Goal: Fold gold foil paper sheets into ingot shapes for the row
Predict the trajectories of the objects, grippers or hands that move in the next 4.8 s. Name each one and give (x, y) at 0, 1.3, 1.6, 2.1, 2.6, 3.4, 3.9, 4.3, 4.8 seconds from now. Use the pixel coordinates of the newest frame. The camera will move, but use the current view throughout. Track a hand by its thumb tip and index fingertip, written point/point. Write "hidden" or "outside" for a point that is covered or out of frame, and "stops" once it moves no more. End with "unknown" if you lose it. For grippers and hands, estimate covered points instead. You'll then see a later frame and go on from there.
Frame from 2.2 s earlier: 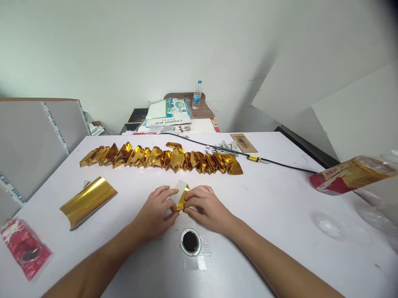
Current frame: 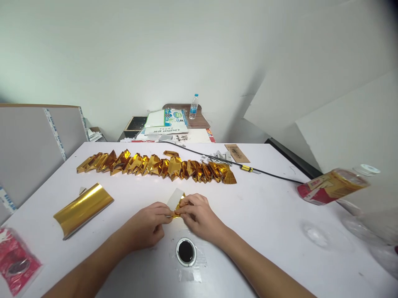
folded gold foil ingot: (177, 203) (179, 202) (174, 214) (175, 205) stops
left hand: (157, 226)/(174, 229) (166, 222)/(181, 217) (163, 215)/(171, 215) (166, 216)/(173, 210) (170, 217)/(170, 216) (167, 208)/(163, 215) (165, 211)/(172, 215) (166, 220)/(174, 219) (152, 214)/(160, 221)
right hand: (184, 214)/(172, 213) (183, 216)/(177, 217) (182, 225)/(176, 220) (179, 220)/(181, 207) (185, 212)/(184, 214) (183, 207)/(182, 208) (185, 207)/(178, 208) (187, 209)/(173, 211) (197, 213)/(188, 216)

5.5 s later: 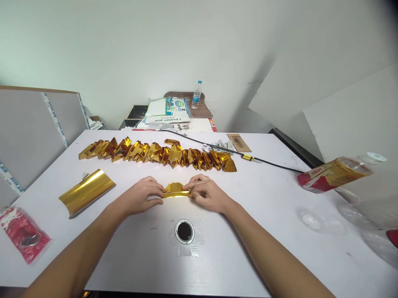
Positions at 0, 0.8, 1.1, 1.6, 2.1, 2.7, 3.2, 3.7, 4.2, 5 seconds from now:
left hand: (163, 200)/(165, 200) (168, 205)/(172, 201) (169, 201)/(168, 203) (170, 199)/(172, 200) (166, 205)/(176, 208) (166, 208)/(175, 210) (168, 206)/(173, 211) (166, 205)/(175, 209) (168, 205)/(166, 211) (159, 200)/(172, 193)
right hand: (195, 194)/(189, 201) (179, 196)/(177, 195) (178, 199)/(176, 192) (178, 200)/(178, 201) (180, 201)/(180, 203) (181, 202)/(182, 204) (180, 201)/(180, 199) (184, 200)/(180, 199) (190, 191)/(183, 185) (180, 203)/(177, 203)

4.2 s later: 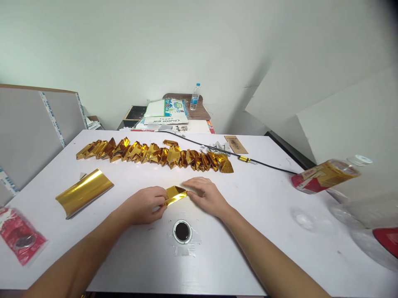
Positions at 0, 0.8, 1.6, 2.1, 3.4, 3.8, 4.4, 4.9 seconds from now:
left hand: (166, 205)/(164, 211) (158, 200)/(171, 194) (174, 201)/(175, 200) (173, 200)/(173, 202) (173, 200)/(174, 202) (173, 201)/(175, 197) (170, 199)/(173, 183) (168, 198)/(168, 188)
right hand: (188, 191)/(182, 185) (178, 203)/(176, 203) (177, 197)/(176, 198) (183, 204)/(177, 204) (184, 206)/(179, 209) (184, 208)/(177, 208) (182, 207)/(177, 207) (181, 201)/(181, 199)

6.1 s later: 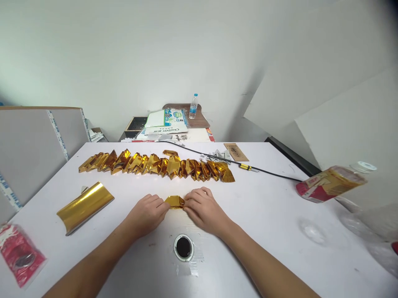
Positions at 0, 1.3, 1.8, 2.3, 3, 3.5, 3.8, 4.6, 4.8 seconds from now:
left hand: (164, 208)/(166, 211) (166, 201)/(165, 204) (167, 202)/(160, 207) (158, 208)/(169, 210) (175, 221)/(181, 209) (176, 217)/(182, 208) (171, 205)/(176, 205) (160, 217)/(169, 211) (167, 226)/(172, 211)
right hand: (185, 207)/(184, 209) (185, 206)/(175, 201) (184, 202)/(182, 204) (187, 207)/(181, 207) (188, 209)/(188, 209) (186, 208)/(186, 206) (186, 207)/(186, 208) stops

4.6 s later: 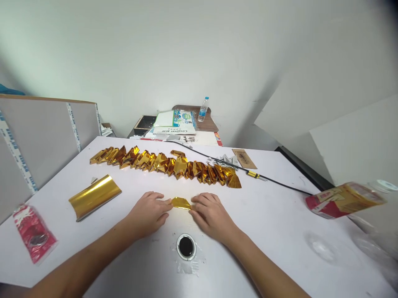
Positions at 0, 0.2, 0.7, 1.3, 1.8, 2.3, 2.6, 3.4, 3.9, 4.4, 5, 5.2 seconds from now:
folded gold foil ingot: (180, 204) (181, 205) (178, 197) (148, 157) (142, 159) stops
gold foil sheet with white back: (95, 196) (95, 196) (95, 196) (95, 196) (95, 196) (96, 192) (96, 193) (179, 193) (188, 190) (191, 192) stops
left hand: (165, 215)/(174, 210) (172, 224)/(177, 210) (189, 209)/(181, 212) (146, 159)/(146, 158) (130, 159)/(130, 164) (106, 203)/(107, 209) (104, 204)/(104, 210) (172, 177)/(169, 184) (185, 191)/(181, 184) (182, 192)/(179, 192) (183, 198)/(181, 194) (183, 198)/(180, 194)
right hand: (192, 212)/(191, 213) (189, 210)/(191, 211) (186, 210)/(188, 215) (179, 217)/(176, 211) (181, 219)/(178, 220) (181, 219)/(179, 223) (181, 218)/(179, 221) (198, 205)/(182, 198) (197, 192)/(193, 187) (200, 191)/(199, 189) (201, 191)/(201, 182) (201, 191)/(201, 180)

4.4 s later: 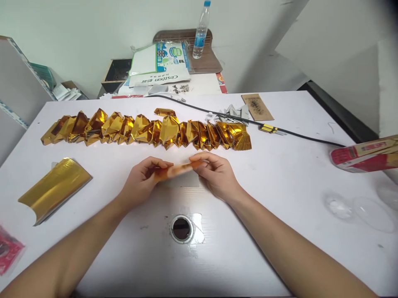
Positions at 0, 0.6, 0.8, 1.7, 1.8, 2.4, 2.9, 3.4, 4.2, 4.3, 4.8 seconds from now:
gold foil sheet with white back: (178, 172) (177, 174) (177, 173) (170, 179) (169, 176) (166, 186) (158, 194) (164, 192) (166, 186) (166, 185) (173, 185)
left hand: (167, 170)/(165, 169) (169, 178)/(166, 171) (169, 177)/(166, 172) (158, 170)/(162, 161) (156, 170)/(161, 159) (156, 167)/(158, 168) (150, 181)/(157, 165) (152, 173)/(153, 171) (153, 170)/(154, 170) (154, 169)/(154, 170) (157, 171)/(156, 171)
right hand: (192, 167)/(191, 161) (193, 166)/(194, 150) (193, 167)/(194, 148) (189, 167)/(187, 157) (189, 168)/(187, 159) (205, 171)/(181, 157) (183, 173)/(195, 178) (187, 168)/(189, 172) (189, 167)/(189, 169) (190, 166)/(190, 169) (191, 166)/(193, 170)

